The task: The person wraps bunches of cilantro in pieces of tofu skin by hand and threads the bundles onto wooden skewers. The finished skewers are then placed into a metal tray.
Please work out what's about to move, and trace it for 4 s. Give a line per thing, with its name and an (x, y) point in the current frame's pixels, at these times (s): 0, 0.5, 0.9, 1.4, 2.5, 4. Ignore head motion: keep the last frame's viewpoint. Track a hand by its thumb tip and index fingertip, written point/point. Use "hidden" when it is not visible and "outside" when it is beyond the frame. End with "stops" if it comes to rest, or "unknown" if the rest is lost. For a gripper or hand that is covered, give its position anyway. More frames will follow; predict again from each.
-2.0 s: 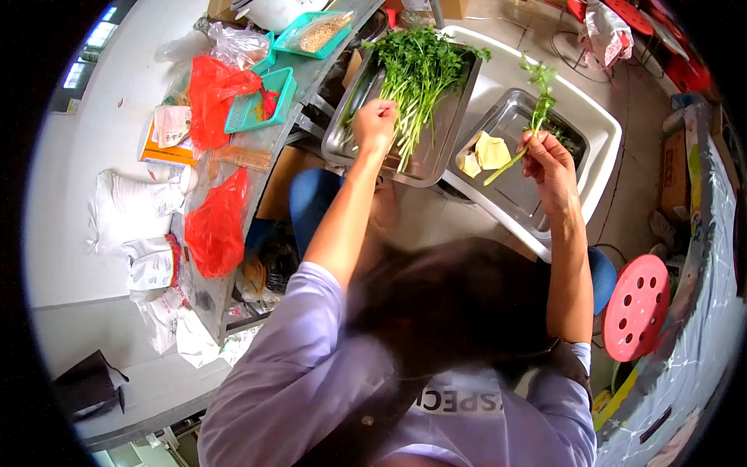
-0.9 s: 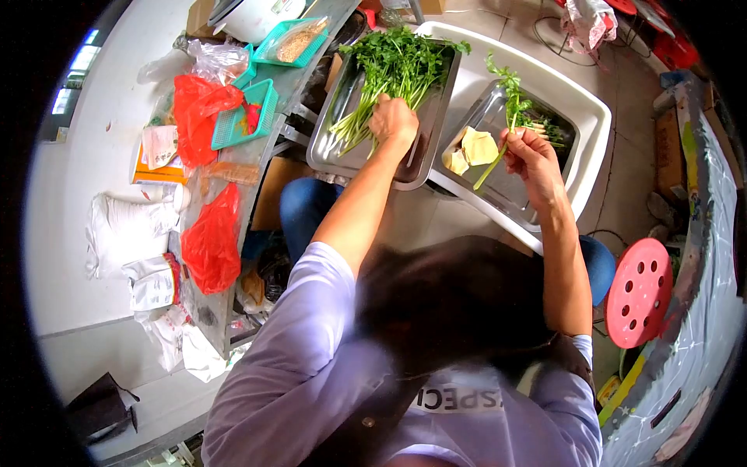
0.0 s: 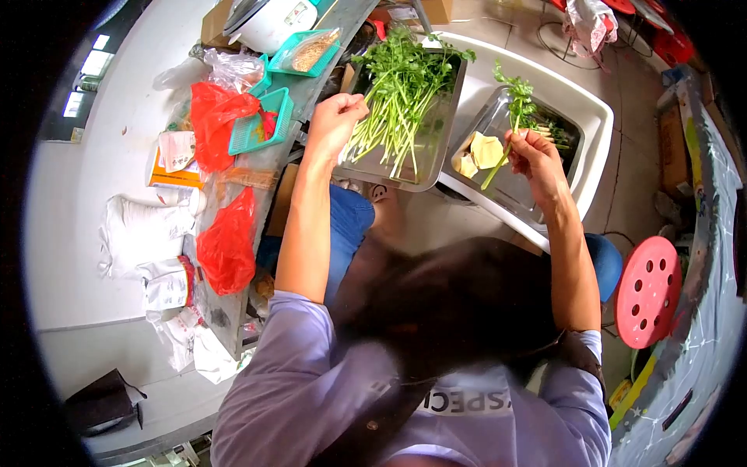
small bunch of cilantro: (516, 121) (513, 122) (519, 117) (512, 127) (501, 135) (491, 171)
left hand: (366, 104)/(367, 106) (390, 113)/(392, 113) (363, 92)/(362, 84) (461, 157)/(464, 154) (485, 168)/(488, 168) (482, 156)/(493, 147)
right hand: (514, 134)/(507, 139) (511, 136)/(505, 142) (515, 134)/(509, 140) (510, 136)/(510, 148) (494, 150)/(491, 160) (488, 167)/(486, 178)

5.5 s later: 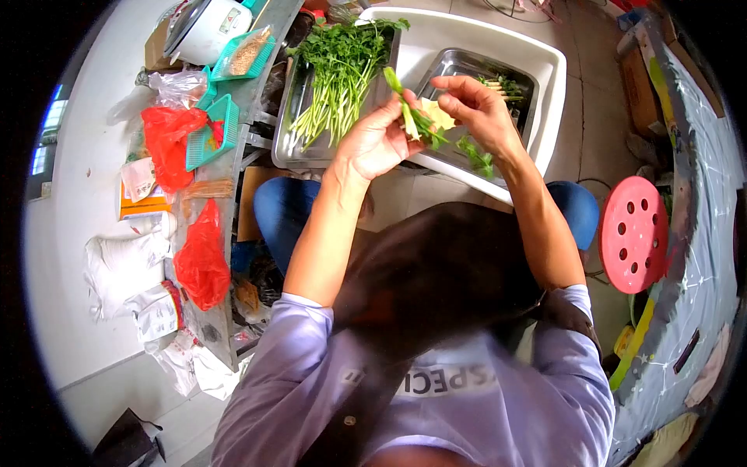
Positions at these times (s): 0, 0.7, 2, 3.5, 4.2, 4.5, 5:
small bunch of cilantro: (418, 117) (413, 109) (412, 111) hidden (390, 125) (393, 118) (397, 121)
left hand: (394, 97)/(410, 96) (376, 95)/(387, 88) (408, 113)/(416, 111) unknown
right hand: (442, 100)/(435, 89) (433, 116)/(428, 103) (430, 121)/(439, 99) (423, 131)/(417, 128) (431, 110)/(431, 112) (433, 110)/(435, 115) (430, 107)/(428, 109)

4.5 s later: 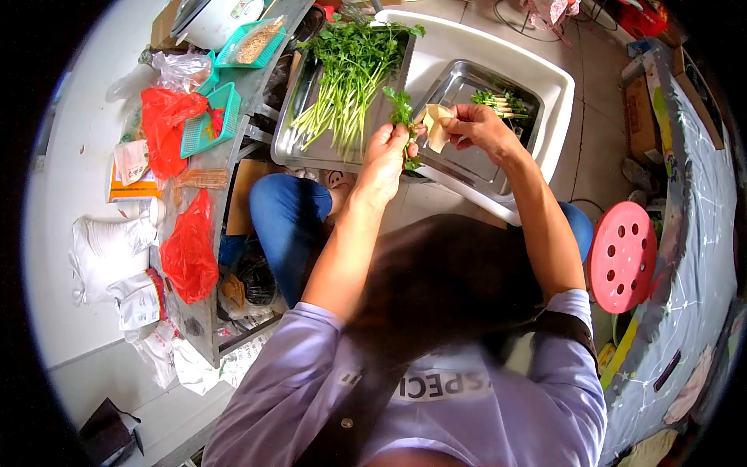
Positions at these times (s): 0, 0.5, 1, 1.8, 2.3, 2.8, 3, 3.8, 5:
small bunch of cilantro: (404, 126) (407, 129) (405, 121) (419, 131) (394, 123) (399, 134) (395, 135) (403, 136) (427, 145)
piece of tofu skin: (437, 126) (434, 122) (430, 122) (440, 134) (431, 133) (429, 119) (428, 125) (434, 142) (445, 150)
left hand: (408, 124)/(418, 127) (405, 126)/(414, 130) (407, 125)/(419, 128) (420, 135)/(429, 134) (396, 126)/(407, 125) (396, 131)/(406, 129) (388, 131)/(397, 128) (400, 135)/(410, 135) (427, 152)/(435, 151)
right hand: (444, 123)/(445, 127) (443, 120)/(440, 121) (440, 127)/(436, 114) (447, 112)/(439, 114) (449, 128)/(432, 110) (441, 118)/(432, 99) (443, 115)/(436, 100) (445, 130)/(442, 127) (443, 131)/(443, 134)

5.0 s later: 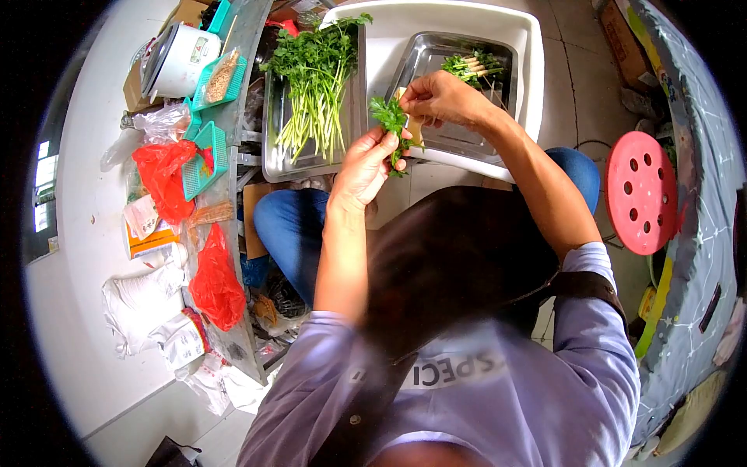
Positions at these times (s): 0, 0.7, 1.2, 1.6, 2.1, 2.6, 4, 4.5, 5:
small bunch of cilantro: (392, 126) (387, 123) (380, 123) (384, 121) (375, 112) (374, 100) (386, 118) (382, 103) (385, 101)
piece of tofu skin: (412, 126) (409, 124) (409, 135) (397, 127) (388, 129) (384, 111) (386, 120) (386, 114) (388, 107)
left hand: (393, 133)/(403, 130) (387, 133)/(395, 127) (382, 132)/(391, 127) (384, 125)/(394, 123) (376, 120)/(378, 111) (375, 106)/(378, 97) (377, 117)/(384, 120) (369, 109)/(377, 105) (372, 111)/(380, 113)
right hand: (404, 108)/(407, 111) (405, 105)/(408, 108) (405, 112)/(393, 105) (401, 131)/(405, 128) (393, 123)/(389, 120) (384, 106)/(386, 102) (393, 124)/(370, 102) (390, 111)/(394, 111) (391, 104)/(397, 102)

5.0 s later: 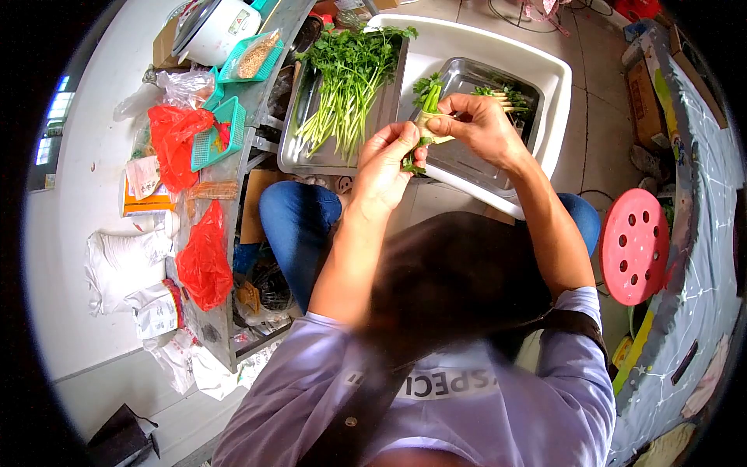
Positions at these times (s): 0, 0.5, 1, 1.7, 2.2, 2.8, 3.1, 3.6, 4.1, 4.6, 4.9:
small bunch of cilantro: (425, 119) (433, 126) (429, 118) (438, 130) (430, 123) (414, 135) (380, 138) (337, 155) (334, 151) (331, 148) (348, 134)
piece of tofu skin: (426, 126) (434, 132) (428, 123) (437, 130) (428, 129) (411, 143) (380, 147) (361, 147) (345, 147) (331, 147) (346, 120)
wooden skewer: hidden hidden hidden hidden hidden hidden hidden hidden (226, 188) (309, 102) (386, 78)
left hand: (410, 126)/(416, 129) (419, 131)/(428, 143) (423, 128)/(426, 133) (429, 137)/(442, 147) (428, 141)/(431, 144) (404, 156)/(416, 162) (375, 155)/(383, 160) (333, 156)/(346, 158) (342, 164)/(353, 160) (332, 154)/(342, 155) (343, 126)/(353, 123)
right hand: (431, 124)/(435, 123) (436, 128)/(433, 130) (435, 119)/(440, 123) (440, 131)/(440, 128) (427, 132)/(436, 133) (413, 145)/(413, 143) (379, 143)/(386, 139) (231, 160)/(228, 152) (233, 185)/(232, 182) (362, 131)/(360, 125) (417, 124)/(416, 127)

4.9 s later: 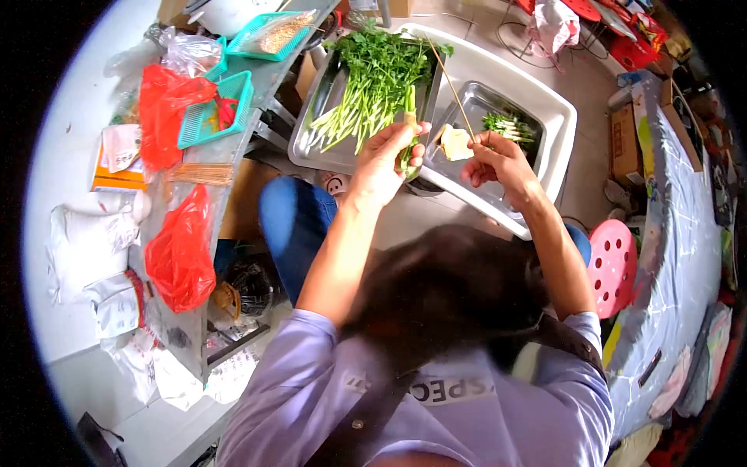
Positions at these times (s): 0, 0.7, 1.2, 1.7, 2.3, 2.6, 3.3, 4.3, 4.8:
small bunch of cilantro: (409, 138) (464, 129) (501, 150) (497, 141) (405, 110) (393, 110) (395, 111) (394, 120) (435, 126)
piece of tofu skin: (410, 124) (465, 126) (502, 151) (495, 142) (406, 108) (395, 107) (396, 108) (398, 115) (435, 126)
wooden skewer: (453, 93) (439, 103) (494, 83) (502, 83) (460, 128) (452, 130) (455, 131) (452, 140) (461, 148)
left hand: (406, 129)/(415, 129) (467, 126)/(471, 121) (494, 154)/(503, 165) (489, 147)/(487, 142) (408, 112)/(400, 112) (394, 111)/(386, 110) (395, 112)/(386, 108) (394, 123)/(390, 119) (428, 137)/(425, 131)
right hand: (475, 144)/(470, 146) (475, 162)/(472, 158) (513, 148)/(494, 139) (500, 140)/(493, 140) (501, 153)/(486, 128) (497, 156)/(482, 134) (498, 155)/(486, 135) (495, 169)/(478, 147) (481, 166)/(472, 155)

